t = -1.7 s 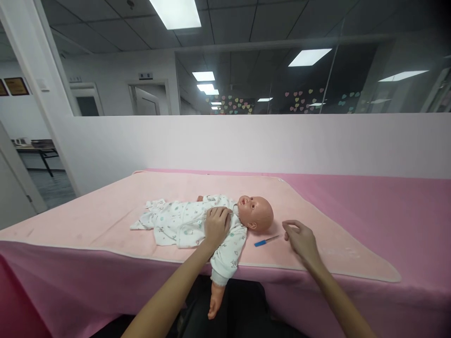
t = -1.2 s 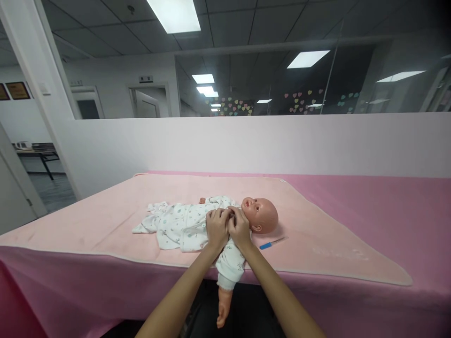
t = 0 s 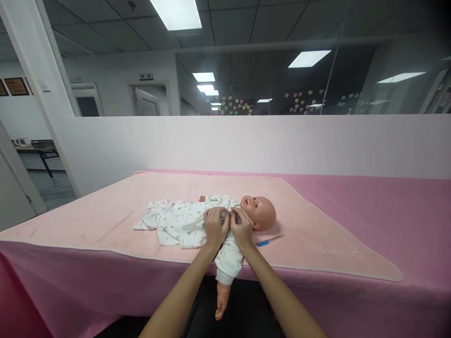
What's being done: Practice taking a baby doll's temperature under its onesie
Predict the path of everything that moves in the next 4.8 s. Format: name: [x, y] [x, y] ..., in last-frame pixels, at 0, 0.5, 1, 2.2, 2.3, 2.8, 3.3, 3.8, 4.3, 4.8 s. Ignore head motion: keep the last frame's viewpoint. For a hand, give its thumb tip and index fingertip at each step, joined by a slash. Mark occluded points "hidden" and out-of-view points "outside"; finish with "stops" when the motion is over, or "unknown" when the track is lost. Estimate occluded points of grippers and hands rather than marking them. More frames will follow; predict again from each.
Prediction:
left hand: [226, 214]/[226, 213] [215, 218]/[219, 216] [216, 217]/[219, 214] [221, 217]/[222, 213] [221, 217]/[222, 216] [218, 215]/[215, 211] [218, 216]/[217, 215] [219, 218]/[220, 213] [214, 216]/[214, 214] [203, 221]/[204, 223]
right hand: [236, 214]/[230, 209] [239, 215]/[230, 211] [226, 217]/[223, 216] stops

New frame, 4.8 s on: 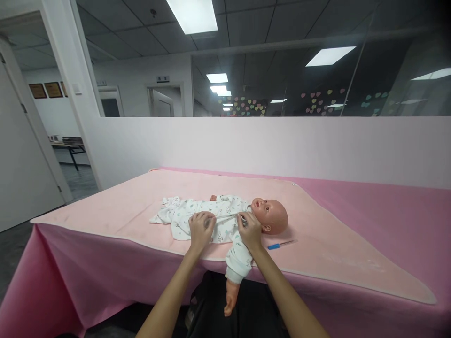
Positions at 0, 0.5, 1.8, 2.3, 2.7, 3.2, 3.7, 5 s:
blue-capped pen-like thermometer: [280, 244] [280, 244] [280, 244] [280, 243] [280, 241] [253, 199] hidden hidden
white patterned baby onesie: [204, 222] [205, 221] [205, 221] [212, 223] [215, 221] [219, 220] [214, 222] [212, 223]
left hand: [215, 218]/[216, 220] [215, 221]/[217, 219] [213, 218]/[214, 217] [209, 205]/[215, 202] [235, 200]/[232, 208] [232, 183]/[229, 184] [231, 192]/[232, 194] [227, 194]/[223, 200]
right hand: [241, 216]/[237, 217] [241, 216]/[237, 217] [241, 216]/[238, 216] [267, 233]/[259, 225] [300, 242]/[296, 245] [272, 197]/[268, 200] [237, 194]/[238, 193] [275, 203]/[264, 204]

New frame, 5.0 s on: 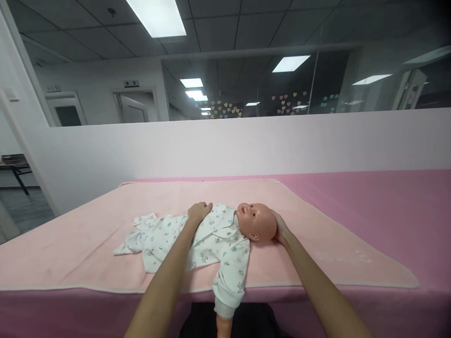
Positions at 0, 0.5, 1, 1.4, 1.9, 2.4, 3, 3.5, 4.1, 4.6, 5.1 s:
left hand: [211, 205]/[208, 211] [211, 205]/[207, 214] [211, 205]/[207, 214] [211, 205]/[207, 214] [211, 204]/[208, 214] [211, 205]/[207, 214] [211, 205]/[208, 214] [211, 205]/[208, 213] [225, 212]/[226, 209] [218, 205]/[220, 203] [210, 203]/[213, 200]
right hand: [263, 209]/[251, 211] [266, 206]/[252, 210] [269, 205]/[255, 209] [268, 204]/[259, 203] [266, 206]/[257, 209] [269, 206]/[261, 207] [271, 205]/[262, 205] [270, 206]/[263, 205] [267, 206]/[259, 210] [263, 203]/[258, 205] [222, 208]/[220, 212]

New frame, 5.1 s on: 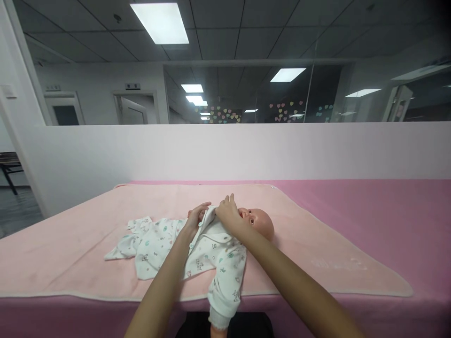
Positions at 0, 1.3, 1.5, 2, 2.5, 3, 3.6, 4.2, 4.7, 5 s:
left hand: [208, 207]/[210, 204] [221, 220]/[223, 219] [222, 219]/[223, 217] [226, 225]/[229, 223] [225, 226]/[229, 223] [224, 225]/[228, 223] [223, 225]/[225, 228] [224, 226]/[226, 220] [224, 225]/[227, 222] [224, 226]/[226, 224]
right hand: [219, 212]/[218, 217] [259, 250]/[252, 240] [227, 237]/[218, 235] [231, 231]/[227, 224] [228, 230]/[225, 224] [229, 229]/[224, 224] [230, 229]/[225, 229] [226, 229]/[222, 225] stops

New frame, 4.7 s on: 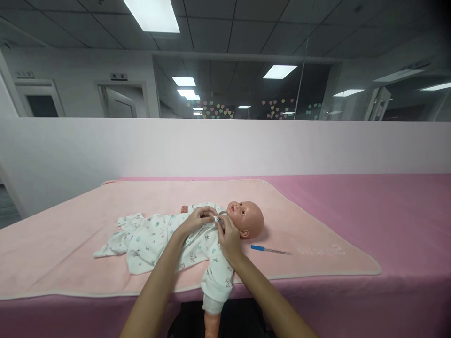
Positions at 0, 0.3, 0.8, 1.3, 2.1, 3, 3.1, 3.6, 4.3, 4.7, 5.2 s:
left hand: [216, 219]/[219, 216] [216, 220]/[218, 218] [214, 228]/[219, 215] [192, 227]/[197, 223] [197, 229]/[199, 230] [175, 228]/[176, 234] [188, 231]/[190, 228] [197, 233]/[199, 230] [195, 233]/[200, 231] [197, 234]/[200, 233] [196, 232]/[196, 236]
right hand: [219, 222]/[216, 218] [220, 223]/[216, 219] [220, 222]/[216, 216] [204, 228]/[198, 225] [205, 226]/[203, 229] stops

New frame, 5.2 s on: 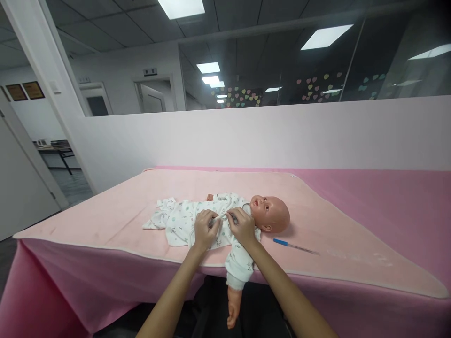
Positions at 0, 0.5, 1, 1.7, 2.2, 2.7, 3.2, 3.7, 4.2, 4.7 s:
left hand: [220, 218]/[220, 221] [220, 217]/[222, 219] [219, 216]/[222, 219] [208, 220]/[211, 215] [206, 221]/[213, 216] [209, 224]/[213, 222] [208, 224]/[211, 218] [208, 227]/[207, 221] [204, 221]/[204, 219] [204, 219]/[202, 219]
right hand: [229, 214]/[227, 215] [228, 215]/[227, 214] [225, 219]/[224, 217] [219, 222]/[217, 222] [213, 225]/[210, 223] [217, 219]/[215, 220] [215, 220]/[214, 220] [214, 220]/[212, 219] [216, 218]/[214, 218] [218, 218]/[215, 219]

